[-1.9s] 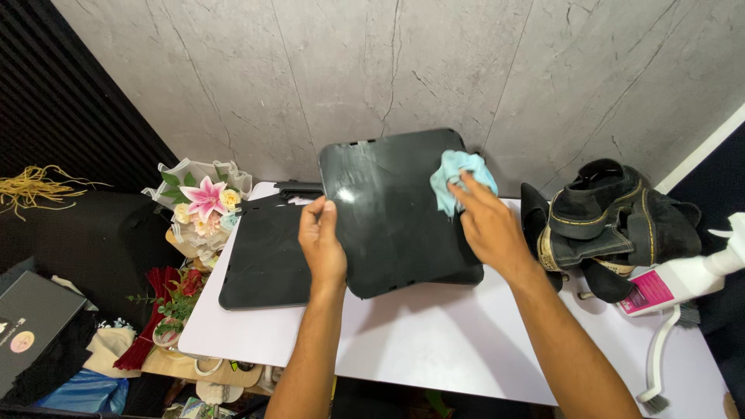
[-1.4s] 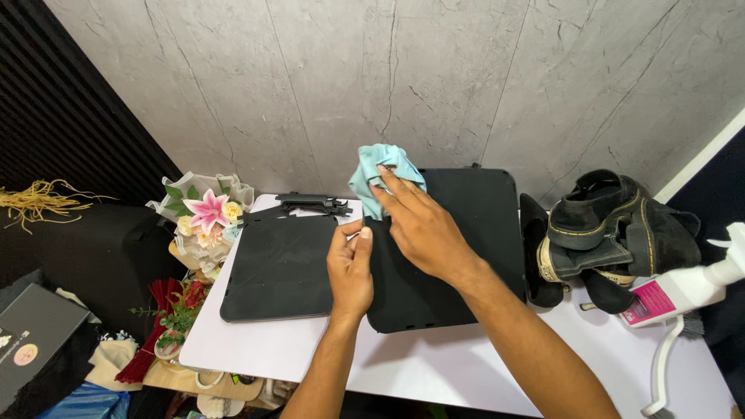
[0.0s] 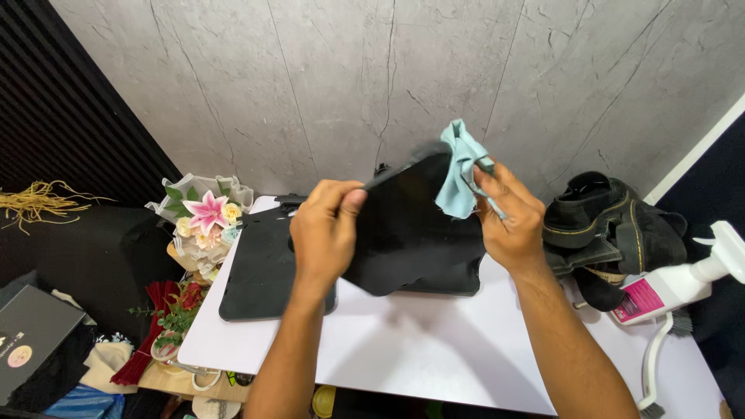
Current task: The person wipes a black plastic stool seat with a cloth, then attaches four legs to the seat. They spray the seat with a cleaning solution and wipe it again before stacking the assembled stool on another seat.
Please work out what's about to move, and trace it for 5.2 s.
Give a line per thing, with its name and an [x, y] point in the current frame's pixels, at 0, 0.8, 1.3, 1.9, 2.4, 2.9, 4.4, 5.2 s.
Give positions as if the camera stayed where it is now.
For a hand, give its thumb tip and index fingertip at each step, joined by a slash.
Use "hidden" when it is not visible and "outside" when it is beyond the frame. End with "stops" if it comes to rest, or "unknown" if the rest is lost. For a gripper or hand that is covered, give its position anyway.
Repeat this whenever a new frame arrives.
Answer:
black plastic seat panel: [407, 227] [432, 235] [438, 255] [425, 252] [381, 206] [377, 202] [392, 226] [395, 193]
light blue cloth: [462, 171] [444, 170] [448, 168] [447, 176] [395, 270] [448, 200] [484, 174] [500, 308]
left hand: [362, 190]/[360, 188] [354, 220]/[365, 228] [375, 238]/[382, 229] [362, 237]/[366, 212] [310, 215]/[307, 197] [314, 212]/[309, 194] [318, 223]/[316, 205] [317, 199]/[323, 183]
right hand: [474, 191]/[475, 166] [435, 209]/[432, 180] [447, 188]/[436, 165] [444, 205]/[435, 173] [419, 283]/[395, 271] [461, 232]/[440, 211] [492, 190]/[488, 165] [501, 329]/[498, 312]

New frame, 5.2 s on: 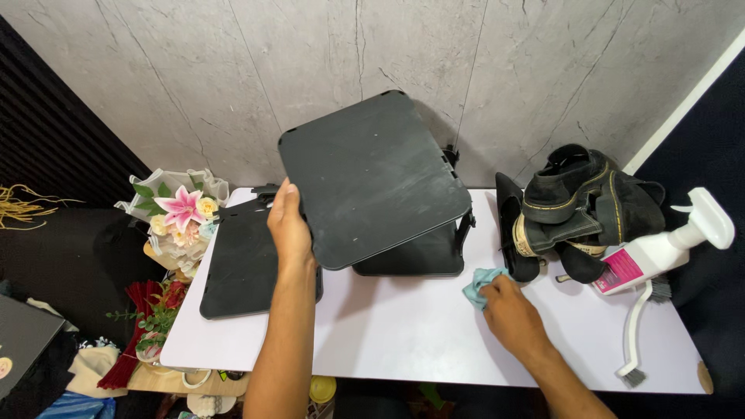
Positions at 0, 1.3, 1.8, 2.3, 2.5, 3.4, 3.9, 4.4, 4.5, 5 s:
black plastic seat panel: [372, 177] [413, 190] [414, 202] [418, 217] [419, 211] [413, 172] [415, 174] [423, 179] [421, 177] [429, 209]
light blue cloth: [484, 286] [491, 304] stops
left hand: [291, 188]/[298, 171] [345, 189]/[344, 165] [341, 206]/[344, 182] [345, 225]/[347, 202] [344, 218]/[349, 196] [330, 172]/[333, 187] [335, 181]/[335, 175] [343, 182]/[339, 174] [344, 183]/[339, 172] [361, 214]/[350, 192]
right hand: [486, 307]/[483, 290] [486, 199]/[479, 187] [486, 211]/[481, 197] [491, 222]/[482, 207] [492, 222]/[483, 203] [509, 145]/[476, 155] [507, 147]/[476, 155] [516, 158]/[482, 162] [518, 162]/[484, 162] [495, 197]/[486, 194]

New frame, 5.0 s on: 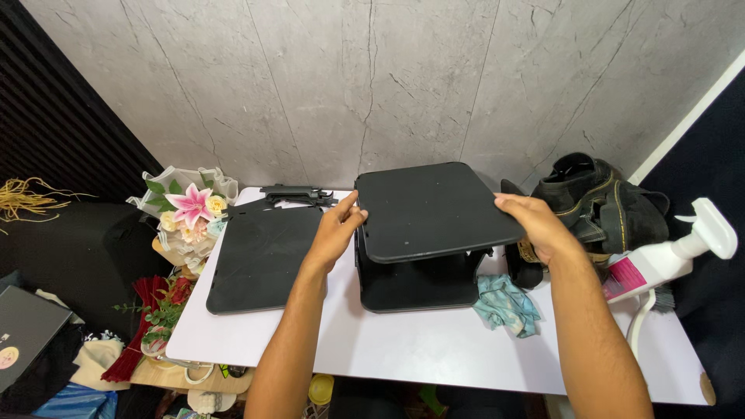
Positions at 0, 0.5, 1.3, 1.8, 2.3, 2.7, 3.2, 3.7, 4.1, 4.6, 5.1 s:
black plastic seat panel: [433, 209] [428, 219] [424, 208] [419, 198] [441, 168] [450, 127] [438, 168] [437, 155] [471, 126] [437, 148] [431, 153]
black plastic panel with four legs: [419, 279] [419, 279] [384, 281] [401, 266] [401, 265] [413, 254] [406, 256] [404, 262] [407, 269] [406, 265] [411, 260]
left hand: [366, 212]/[356, 191] [368, 232]/[361, 204] [355, 226]/[349, 196] [343, 186]/[358, 199] [333, 173]/[344, 180] [332, 164]/[349, 180] [324, 179]/[343, 184] [365, 207]/[359, 195] [359, 210]/[356, 199] [359, 204]/[356, 206] [362, 204]/[354, 213]
right hand: [499, 199]/[490, 196] [488, 215]/[478, 211] [494, 260]/[486, 200] [481, 211]/[479, 190] [498, 163]/[505, 161] [517, 165]/[513, 158] [498, 170]/[495, 173] [509, 166]/[501, 168] [537, 135]/[533, 131] [496, 142]/[490, 142] [486, 141]/[481, 147]

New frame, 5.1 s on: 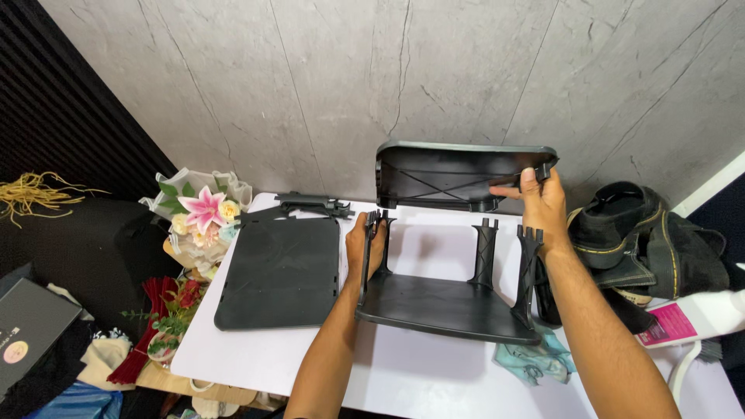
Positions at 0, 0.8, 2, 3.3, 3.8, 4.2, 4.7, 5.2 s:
black plastic seat panel: [463, 175] [464, 182] [466, 190] [466, 193] [461, 196] [460, 194] [444, 184] [436, 188]
left hand: [384, 220]/[374, 229] [384, 221]/[377, 228] [384, 221]/[376, 229] [385, 221]/[376, 228] [385, 223]/[377, 223] [384, 222]/[386, 210] [386, 215]/[391, 216] [386, 217]/[392, 218]
right hand: [528, 167]/[520, 171] [529, 173]/[522, 177] [529, 188]/[516, 187] [530, 191]/[519, 187] [525, 195]/[518, 196] [523, 192]/[520, 194] [514, 182]/[511, 185] [502, 189]/[504, 181]

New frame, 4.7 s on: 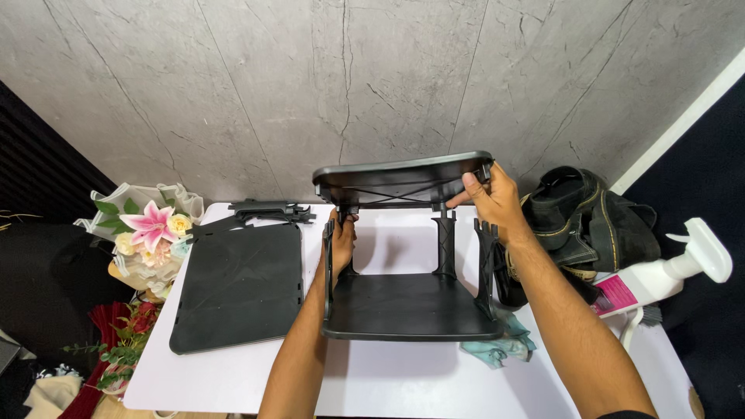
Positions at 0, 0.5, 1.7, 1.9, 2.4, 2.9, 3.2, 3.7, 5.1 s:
black plastic seat panel: [402, 182] [394, 186] [395, 188] [395, 184] [396, 190] [411, 195] [411, 192] [402, 199] [408, 198]
left hand: [349, 217]/[354, 217] [349, 218]/[355, 219] [347, 224]/[353, 235] [347, 224]/[353, 236] [346, 222]/[349, 227] [349, 225]/[351, 229] [347, 221]/[341, 216] [347, 221]/[336, 223] [346, 232]/[335, 214]
right hand: [466, 174]/[465, 177] [456, 181]/[458, 174] [440, 201]/[454, 209] [442, 196]/[450, 205] [445, 200]/[450, 216] [449, 207]/[449, 213] [450, 205]/[449, 203] [448, 208]/[448, 204] [451, 210]/[448, 212]

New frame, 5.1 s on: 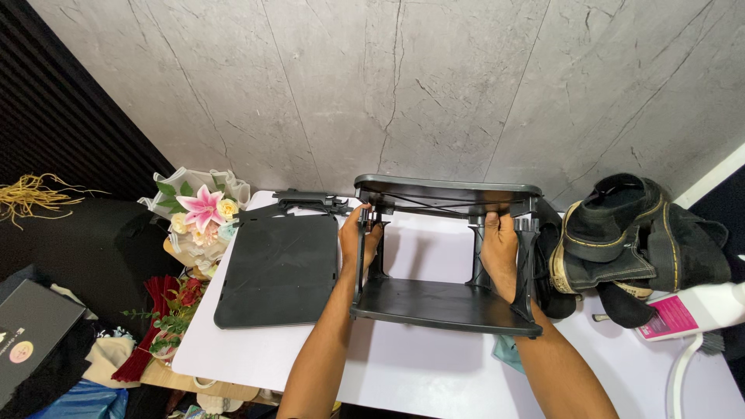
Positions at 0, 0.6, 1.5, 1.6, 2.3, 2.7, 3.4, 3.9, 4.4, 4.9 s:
black plastic seat panel: [446, 197] [442, 198] [447, 201] [448, 202] [438, 196] [440, 194] [449, 199] [448, 201] [443, 177] [434, 205]
black plastic panel with four legs: [441, 304] [442, 302] [439, 305] [439, 306] [437, 297] [440, 297] [448, 298] [445, 290] [440, 255] [426, 275]
left hand: [380, 226]/[370, 207] [381, 228]/[373, 215] [382, 223]/[375, 208] [383, 223]/[374, 208] [376, 225]/[369, 220] [379, 225]/[375, 218] [359, 206]/[365, 178] [363, 202]/[368, 184] [363, 192]/[367, 178] [358, 230]/[365, 222]
right hand: [490, 212]/[486, 213] [488, 213]/[485, 216] [489, 214]/[487, 209] [491, 215]/[489, 209] [559, 213]/[527, 182] [534, 205]/[518, 181] [538, 204]/[522, 192] [535, 202]/[520, 198] [523, 192]/[515, 178] [502, 247]/[497, 235]

